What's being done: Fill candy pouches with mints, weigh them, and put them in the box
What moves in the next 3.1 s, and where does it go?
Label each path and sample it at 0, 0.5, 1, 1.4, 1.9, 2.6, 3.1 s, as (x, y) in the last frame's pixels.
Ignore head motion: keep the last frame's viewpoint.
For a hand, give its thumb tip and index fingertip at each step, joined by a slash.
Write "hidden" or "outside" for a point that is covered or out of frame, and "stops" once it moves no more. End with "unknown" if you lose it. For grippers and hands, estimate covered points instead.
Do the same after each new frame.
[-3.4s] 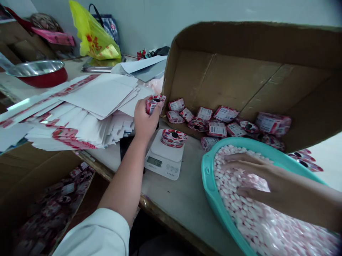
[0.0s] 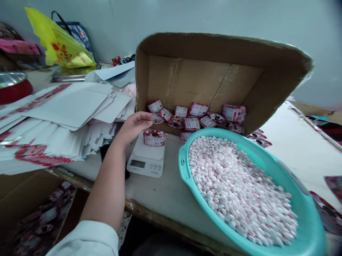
red and pink candy pouch: hidden (219, 134) (217, 140) (215, 144) (214, 146) (213, 142) (210, 138)
left hand: (152, 124)/(152, 117) (223, 148)/(225, 113) (214, 149)/(219, 132) (211, 150)/(217, 140) (211, 151)/(217, 141) (210, 147)/(214, 137) (209, 143)/(210, 132)

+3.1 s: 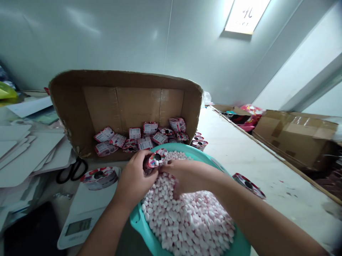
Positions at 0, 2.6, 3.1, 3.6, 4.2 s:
left hand: (154, 167)/(153, 155) (161, 170)/(157, 158) (153, 167)/(152, 156) stops

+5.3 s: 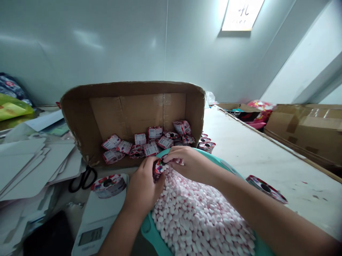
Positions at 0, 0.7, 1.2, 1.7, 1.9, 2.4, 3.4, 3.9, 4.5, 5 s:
red and pink candy pouch: (109, 186) (109, 186) (109, 186) (109, 186) (109, 186) (109, 186) (108, 185) (113, 183) (92, 168) (80, 161)
red and pink candy pouch: (160, 168) (158, 169) (160, 167) (161, 166) (159, 167) (162, 165) (165, 168) (165, 168) (152, 167) (99, 189)
left hand: (161, 170)/(159, 161) (159, 172)/(159, 161) (162, 175)/(159, 162) (161, 173)/(159, 161) (161, 171)/(160, 160) (161, 170)/(159, 160) (104, 185)/(104, 169) (108, 194)/(110, 184) (90, 177)/(83, 171) (83, 170)/(70, 160)
right hand: (172, 162)/(163, 166) (163, 167)/(162, 166) (161, 169)/(160, 173) (164, 159)/(163, 164) (165, 160)/(161, 164) (173, 148)/(168, 148) (163, 175)/(157, 161) (162, 177)/(157, 160) (146, 177)/(148, 154) (89, 195)/(97, 166)

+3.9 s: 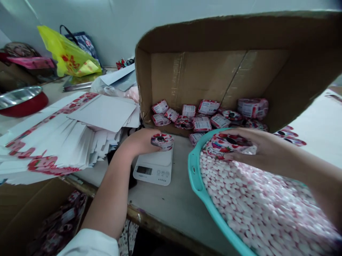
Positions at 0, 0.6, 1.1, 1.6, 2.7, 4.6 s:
red and pink candy pouch: (162, 142) (149, 123) (145, 112) hidden (247, 134) hidden
red and pink candy pouch: (227, 146) (225, 137) (153, 142) (153, 142) (153, 142) (151, 124)
left hand: (161, 148)/(162, 141) (150, 129)/(144, 123) (149, 120)/(140, 109) (196, 166)/(190, 131) (200, 166)/(199, 149) (151, 132)/(147, 119)
right hand: (224, 153)/(216, 135) (218, 145)/(219, 123) (153, 142)/(155, 122) unknown

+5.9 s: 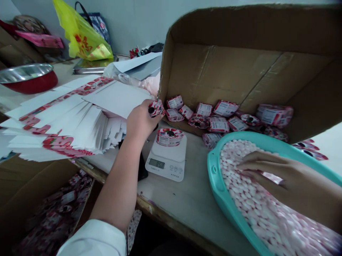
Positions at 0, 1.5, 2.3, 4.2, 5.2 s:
red and pink candy pouch: (169, 137) (181, 130) (172, 140) stops
right hand: (243, 168)/(235, 172) (189, 134)/(181, 122) (239, 152)/(219, 146) unknown

